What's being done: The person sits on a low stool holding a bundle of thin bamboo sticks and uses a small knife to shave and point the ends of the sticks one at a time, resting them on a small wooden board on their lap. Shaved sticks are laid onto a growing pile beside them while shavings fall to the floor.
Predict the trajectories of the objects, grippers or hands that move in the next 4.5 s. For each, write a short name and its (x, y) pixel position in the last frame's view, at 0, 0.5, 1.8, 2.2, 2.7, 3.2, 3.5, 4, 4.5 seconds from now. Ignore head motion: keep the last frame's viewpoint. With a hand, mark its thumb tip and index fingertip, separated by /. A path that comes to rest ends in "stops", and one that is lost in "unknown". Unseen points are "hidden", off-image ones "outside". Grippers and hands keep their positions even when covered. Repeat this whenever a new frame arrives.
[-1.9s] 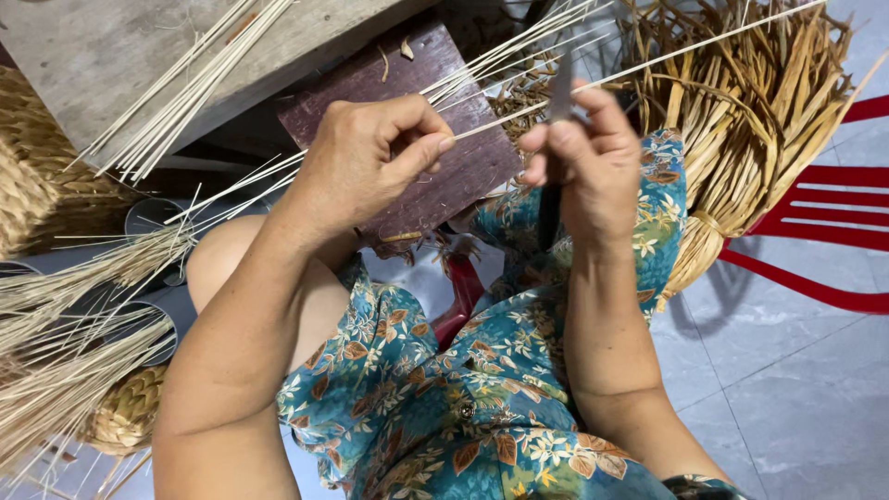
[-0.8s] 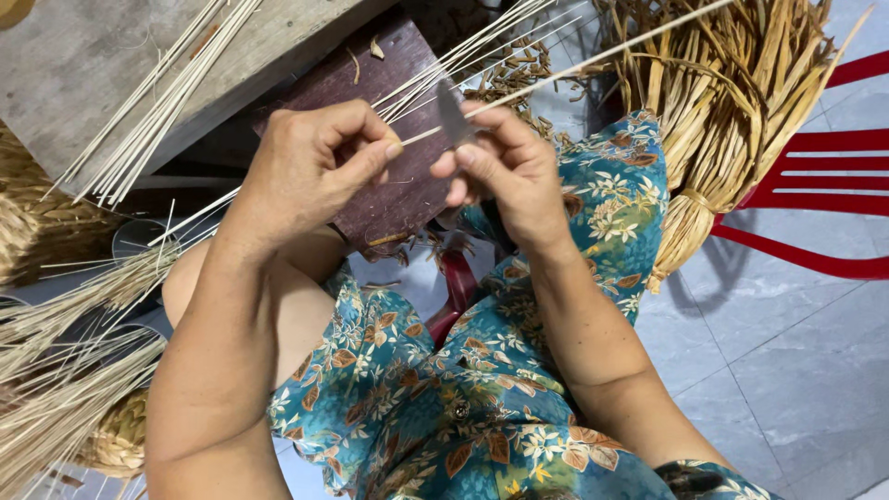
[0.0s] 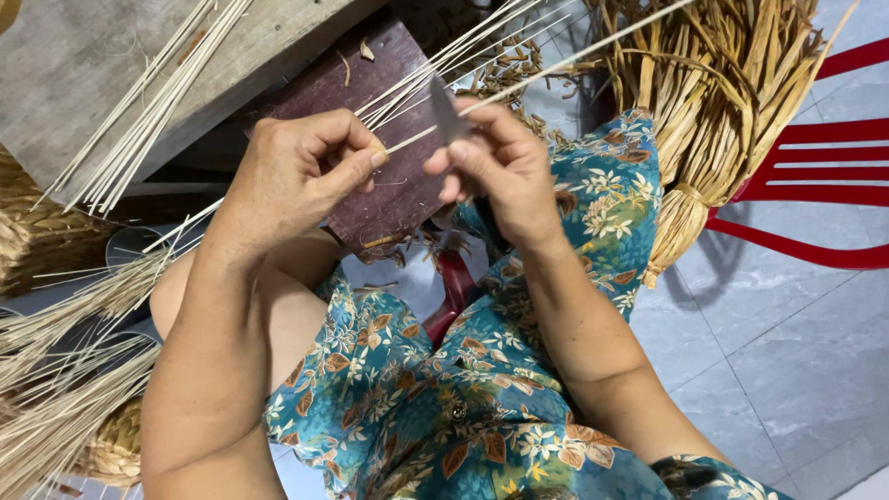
small knife with black handle: (460, 146) (610, 109) (553, 122) (451, 151) (503, 140) (547, 129) (520, 145) (570, 118) (534, 131)
thin bamboo stick: (539, 75) (579, 67) (554, 62) (550, 72) (523, 75) (529, 74) (541, 77) (515, 80) (541, 67)
left hand: (380, 153)/(373, 159) (355, 150)/(349, 156) (381, 128)/(375, 121) (397, 139)/(404, 137) (379, 145)/(380, 147) (364, 145)/(369, 146) (367, 144)/(370, 145) (354, 148)/(356, 148) (426, 132)/(412, 99)
right hand: (466, 143)/(462, 101) (615, 71)/(626, 39) (562, 85)/(571, 45) (460, 148)/(453, 100) (498, 119)/(497, 79) (550, 98)/(555, 58) (513, 118)/(515, 70) (575, 87)/(583, 48) (533, 106)/(541, 66)

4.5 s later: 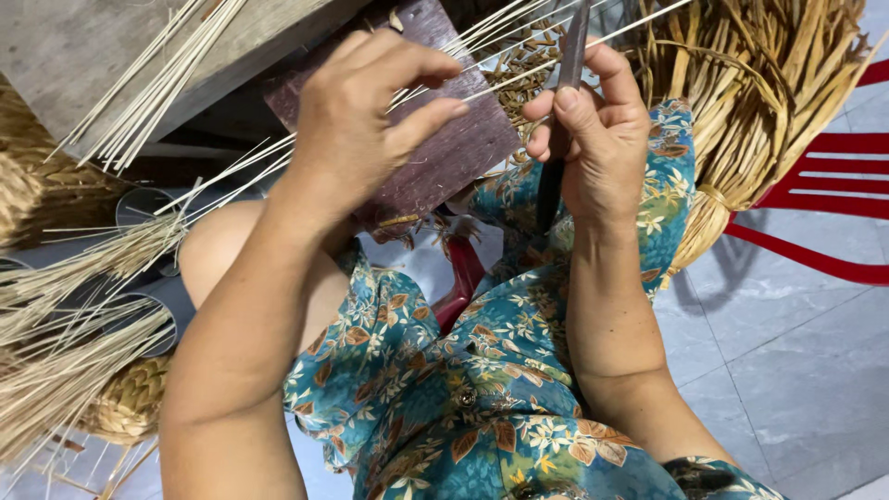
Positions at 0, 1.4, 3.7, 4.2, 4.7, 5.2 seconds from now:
small knife with black handle: (563, 118) (522, 129) (535, 129) (523, 138) (509, 136) (486, 154)
thin bamboo stick: (576, 51) (576, 41) hidden hidden outside outside
left hand: (453, 111)/(442, 74) (435, 84)/(436, 66) unknown
right hand: (564, 92)/(576, 51) (520, 105)/(526, 61) (537, 109)/(530, 106) (521, 112)/(511, 110) (506, 100)/(497, 95) (472, 142)/(466, 89)

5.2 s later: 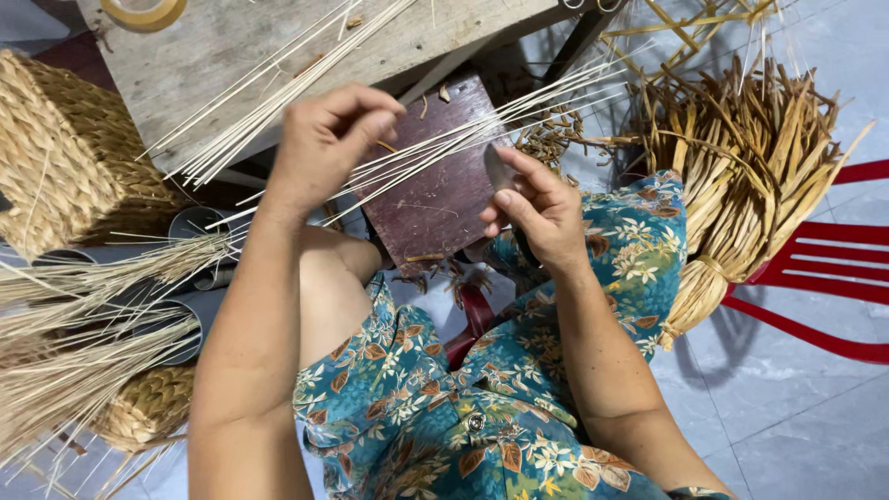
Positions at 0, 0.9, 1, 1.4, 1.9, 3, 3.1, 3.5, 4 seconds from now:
small knife with black handle: (511, 206) (504, 171) (519, 165) (533, 169) (541, 177) (532, 179) (475, 196) (505, 182) (594, 176)
thin bamboo stick: hidden (579, 127) (583, 130) (542, 137) (550, 139) (513, 104) (529, 117) (560, 127) (577, 129)
left hand: (381, 113)/(388, 106) (421, 174)/(432, 172) (407, 175)/(419, 175) (384, 167)/(395, 159) (405, 172)/(412, 167) (386, 152)/(395, 153) (411, 158)/(419, 159) (432, 170)/(438, 171) (405, 173)/(410, 176)
right hand: (500, 194)/(498, 150) (501, 168)/(502, 140) (517, 163)/(519, 137) (528, 157)/(526, 134) (540, 159)/(539, 132) (538, 167)/(544, 125) (481, 188)/(477, 144) (504, 174)/(502, 141) (600, 147)/(606, 118)

